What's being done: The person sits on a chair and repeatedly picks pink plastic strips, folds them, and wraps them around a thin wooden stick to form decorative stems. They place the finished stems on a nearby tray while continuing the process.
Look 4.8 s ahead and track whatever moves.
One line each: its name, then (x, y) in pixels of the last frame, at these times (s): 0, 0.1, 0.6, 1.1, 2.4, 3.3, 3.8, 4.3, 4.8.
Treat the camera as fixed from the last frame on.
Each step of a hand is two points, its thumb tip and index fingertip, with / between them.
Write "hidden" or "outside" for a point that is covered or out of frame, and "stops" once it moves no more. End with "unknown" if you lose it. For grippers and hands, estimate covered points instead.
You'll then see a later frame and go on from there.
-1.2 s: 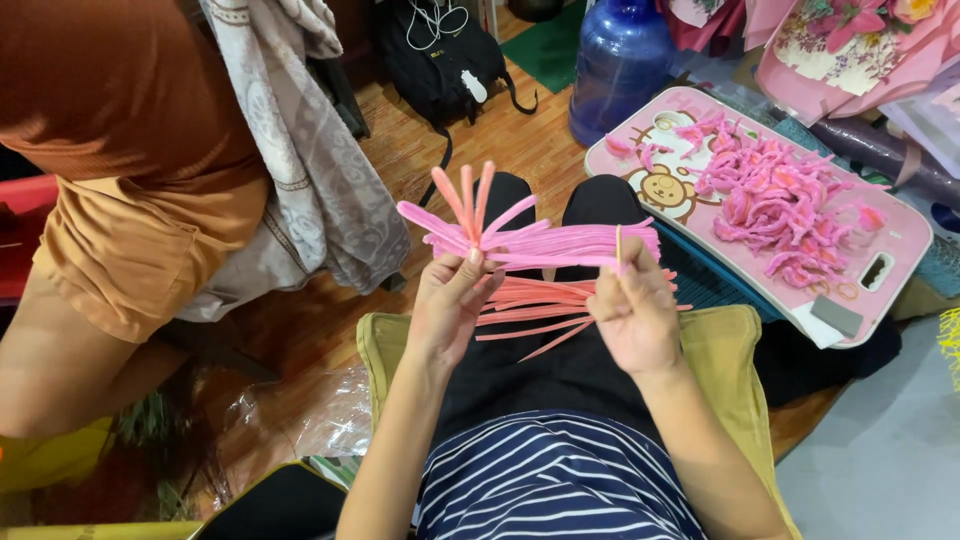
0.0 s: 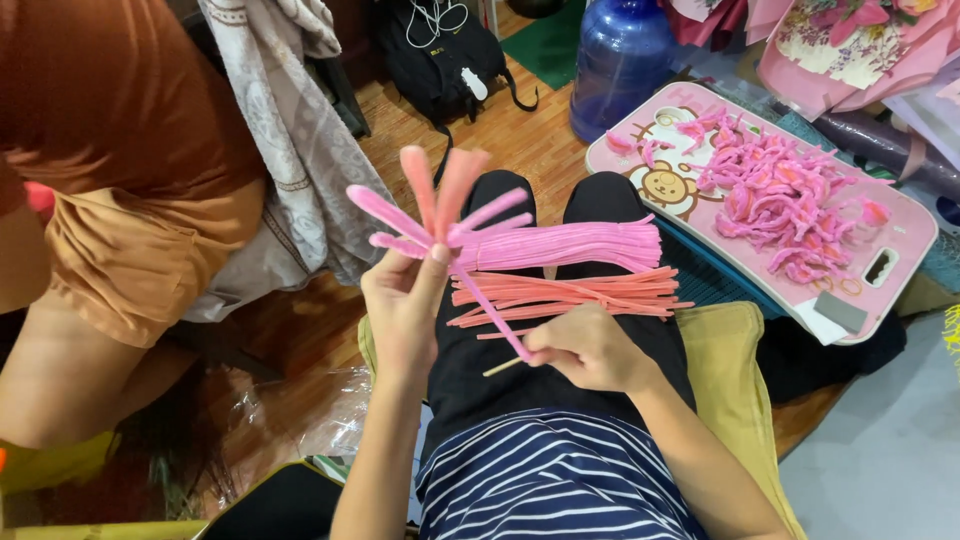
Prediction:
pink and orange pipe-cleaner flower: (441, 245) (448, 239) (567, 332) (490, 275) (506, 277) (524, 275) (501, 264) (532, 262) (516, 263)
thin wooden stick: (507, 364) (535, 354) (595, 218) hidden hidden (578, 235) hidden hidden hidden
left hand: (450, 244)/(457, 249) (452, 246)/(461, 244) (551, 325)/(575, 327) (499, 269)/(508, 260) (519, 285)/(527, 281) (531, 284)/(527, 288) (504, 272)/(510, 265) (538, 271)/(534, 268) (520, 271)/(529, 270)
right hand: (523, 359)/(517, 354) (552, 356)/(548, 347) (606, 249)/(612, 253) (633, 352)/(629, 345) (595, 342)/(599, 337) (594, 265)/(591, 273) (562, 309)/(560, 310) (563, 261)/(563, 273) (563, 298)/(564, 295)

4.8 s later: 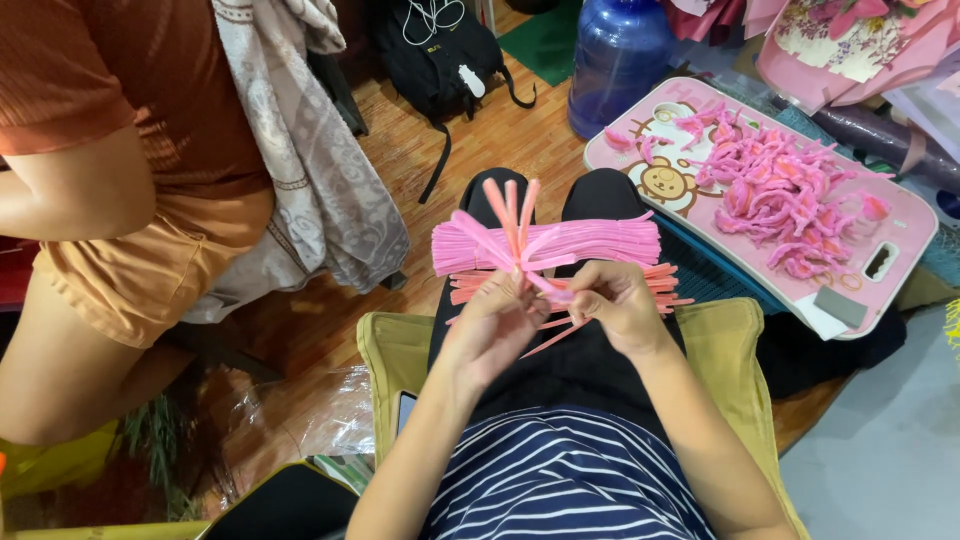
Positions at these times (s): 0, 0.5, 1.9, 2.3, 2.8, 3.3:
pink and orange pipe-cleaner flower: (518, 261) (534, 265) (523, 260) (530, 268) (519, 303) (531, 292)
left hand: (522, 269)/(531, 268) (539, 271)/(534, 272) (529, 268)/(526, 280) (537, 278)/(540, 270) (520, 298)/(523, 278) (523, 284)/(530, 279)
right hand: (565, 296)/(565, 293) (555, 275)/(559, 288) (558, 296)/(562, 293) (573, 281)/(570, 280) (552, 305)/(559, 311) (552, 301)/(560, 301)

